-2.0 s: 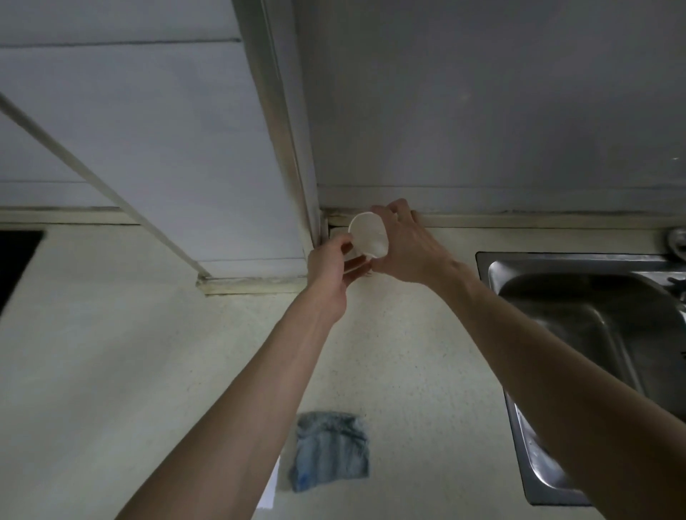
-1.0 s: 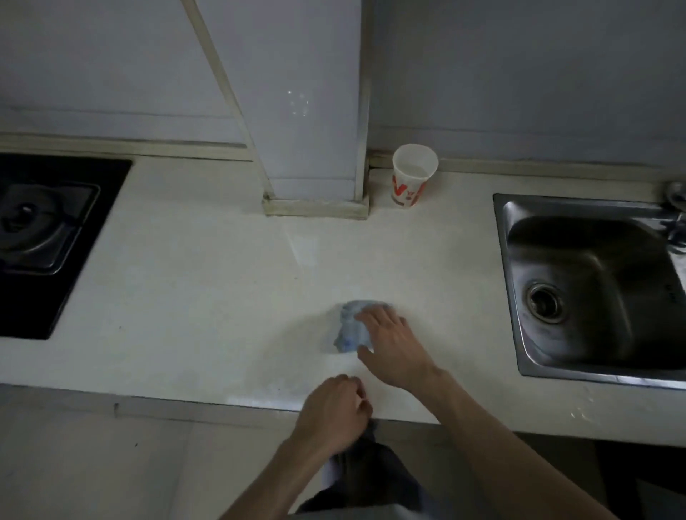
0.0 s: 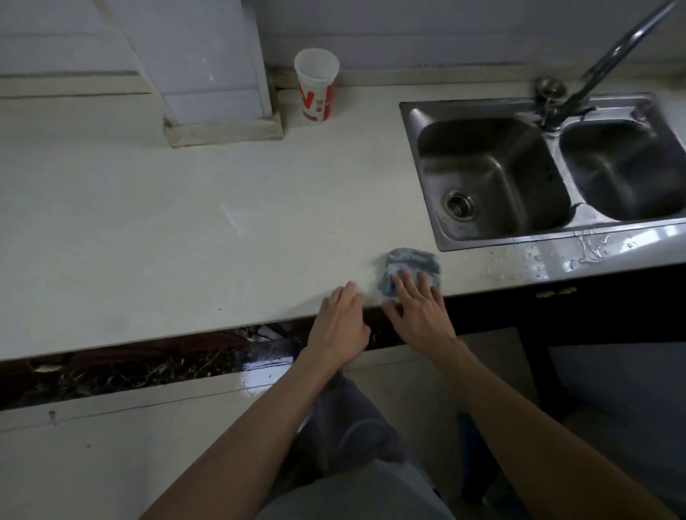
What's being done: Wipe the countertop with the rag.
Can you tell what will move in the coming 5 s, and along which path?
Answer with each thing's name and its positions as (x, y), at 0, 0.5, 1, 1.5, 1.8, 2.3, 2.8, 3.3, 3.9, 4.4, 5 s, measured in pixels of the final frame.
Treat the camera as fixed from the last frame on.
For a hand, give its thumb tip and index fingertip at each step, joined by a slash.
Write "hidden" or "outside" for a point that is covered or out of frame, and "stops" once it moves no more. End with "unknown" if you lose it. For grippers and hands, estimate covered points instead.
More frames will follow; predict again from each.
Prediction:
blue-grey rag: (411, 272) (415, 253) (400, 160) (379, 93) (377, 91) (370, 143) (371, 246) (326, 273) (304, 161) (300, 132) (282, 184)
left hand: (362, 321)/(360, 295) (380, 300)/(378, 292) (379, 204)/(370, 185) (374, 195)/(367, 180) (374, 199)/(365, 175) (343, 242)/(340, 220) (301, 315)/(298, 297) (277, 327)/(277, 305) (240, 262)/(247, 245) (227, 258)/(232, 241) (202, 315)/(210, 301)
right hand: (384, 301)/(394, 272) (380, 288)/(398, 254) (374, 192)/(385, 162) (359, 121)/(364, 94) (354, 117)/(361, 86) (353, 181)/(353, 145) (352, 293)/(353, 248) (305, 323)/(307, 275) (284, 197)/(285, 161) (283, 166)/(283, 133) (260, 222)/(264, 187)

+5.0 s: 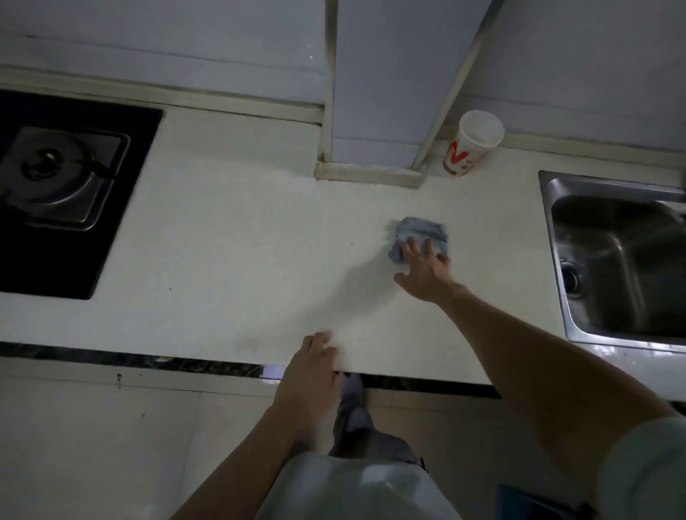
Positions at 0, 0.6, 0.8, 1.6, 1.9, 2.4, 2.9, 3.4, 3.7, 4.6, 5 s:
blue-grey rag: (420, 239) (369, 348) (350, 349) (382, 222) (390, 194) (347, 190) (321, 212) (311, 319) (259, 346) (263, 256) (285, 169)
left hand: (338, 364)/(340, 346) (281, 407)/(291, 369) (280, 403)/(290, 361) (297, 332)/(294, 334) (290, 310)/(296, 292) (290, 313)/(297, 287) (279, 326)/(285, 298) (253, 369)/(262, 336) (222, 380)/(226, 345) (202, 307)/(212, 296) (225, 242)/(232, 215)
right hand: (394, 273)/(401, 238) (332, 384)/(352, 340) (311, 384)/(333, 340) (357, 252)/(365, 218) (369, 214)/(373, 189) (318, 211)/(333, 184) (299, 250)/(302, 213) (289, 366)/(294, 317) (226, 387)/(242, 341) (249, 294)/(247, 253) (272, 207)/(271, 171)

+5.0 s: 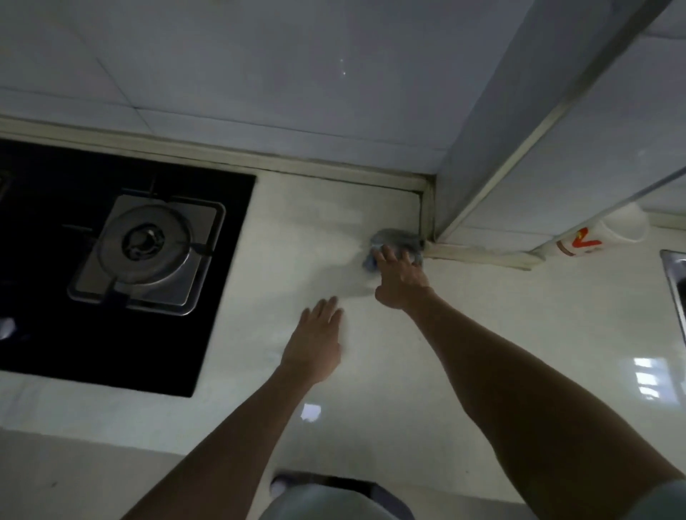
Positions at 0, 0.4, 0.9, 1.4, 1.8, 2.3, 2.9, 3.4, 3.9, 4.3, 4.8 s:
blue-grey rag: (393, 249) (397, 209) (399, 197) (378, 246) (324, 376) (281, 447) (288, 392) (311, 264) (342, 190) (340, 190) (273, 181)
left hand: (337, 336)/(339, 302) (328, 332)/(340, 302) (335, 328)/(340, 296) (307, 392)/(316, 362) (248, 474)/(263, 434) (220, 486)/(245, 437) (226, 452)/(236, 436) (267, 342)/(269, 304) (281, 316)/(280, 288) (273, 310)/(281, 281) (274, 314)/(288, 290)
right hand: (378, 290)/(375, 249) (375, 247)/(381, 210) (381, 232)/(380, 195) (357, 290)/(360, 245) (297, 431)/(304, 369) (242, 497)/(262, 431) (252, 438)/(270, 379) (280, 305)/(293, 256) (314, 212)/(330, 186) (316, 216)/(330, 187) (246, 210)/(259, 178)

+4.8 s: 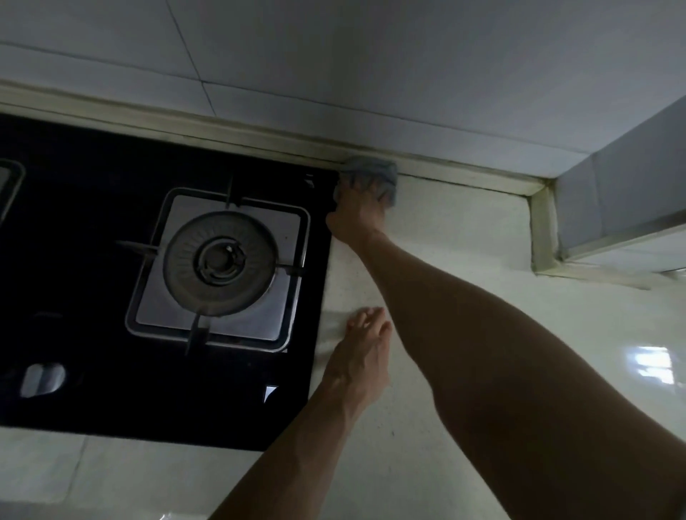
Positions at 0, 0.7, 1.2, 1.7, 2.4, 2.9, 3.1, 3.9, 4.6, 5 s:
blue-grey rag: (367, 181) (509, 215) (377, 233) (516, 275) (402, 302) (491, 341) (368, 351) (450, 423) outside (355, 511)
left hand: (384, 348)/(393, 317) (383, 340)/(393, 307) (385, 361)/(394, 326) (394, 412)/(395, 379) (379, 468)/(380, 427) (362, 509)/(368, 464) outside/(355, 477) outside/(313, 515) outside outside
right hand: (333, 216)/(346, 176) (476, 261)/(489, 207) (360, 289)/(354, 231) (477, 320)/(501, 265) (403, 353)/(387, 303) (438, 364)/(469, 321) (338, 409)/(342, 343) (391, 460)/(427, 399) outside/(475, 511) outside/(333, 496)

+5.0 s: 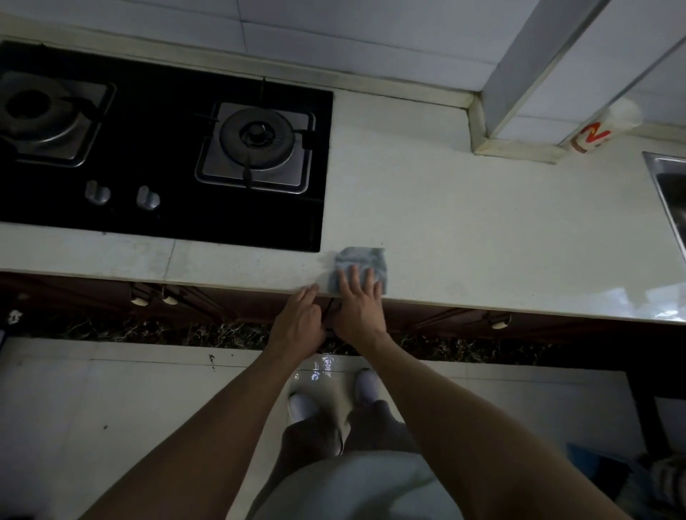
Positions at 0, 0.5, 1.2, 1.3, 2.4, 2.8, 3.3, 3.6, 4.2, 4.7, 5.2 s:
blue-grey rag: (359, 271) (399, 279) (577, 280) (579, 269) (492, 174) (573, 170) (669, 195) (667, 214) (635, 259) (665, 305) (585, 288)
left hand: (320, 315)/(318, 305) (342, 310)/(337, 309) (514, 304)/(504, 292) (511, 301)/(503, 287) (532, 241)/(529, 230) (571, 241)/(566, 228) (608, 269)/(598, 263) (591, 279)/(582, 269) (575, 318)/(570, 304) (573, 321)/(567, 307) (562, 319)/(556, 302)
right hand: (337, 308)/(344, 264) (397, 319)/(385, 280) (565, 315)/(563, 275) (565, 302)/(565, 264) (493, 204)/(479, 174) (572, 197)/(560, 165) (662, 225)/(656, 192) (647, 239)/(651, 208) (652, 295)/(627, 263) (641, 330)/(647, 298) (594, 325)/(561, 297)

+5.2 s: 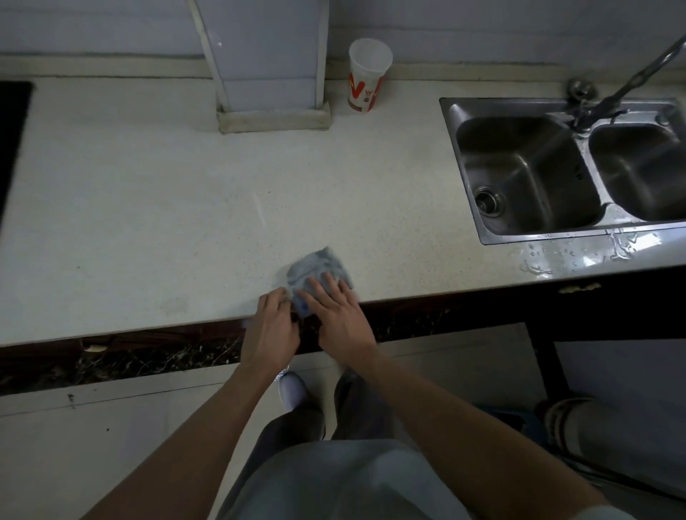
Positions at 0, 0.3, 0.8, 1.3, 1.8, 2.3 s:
blue-grey rag: (318, 279) (368, 259) (440, 151) (348, 177) (415, 212) (450, 227)
left hand: (291, 320)/(293, 300) (299, 312)/(300, 303) (357, 263)/(356, 249) (355, 268)/(353, 242) (379, 249)/(369, 235) (375, 271)/(374, 260)
right hand: (316, 323)/(302, 292) (396, 287)/(362, 273) (435, 186)/(427, 150) (365, 208)/(337, 188) (439, 236)/(408, 228) (458, 245)/(439, 239)

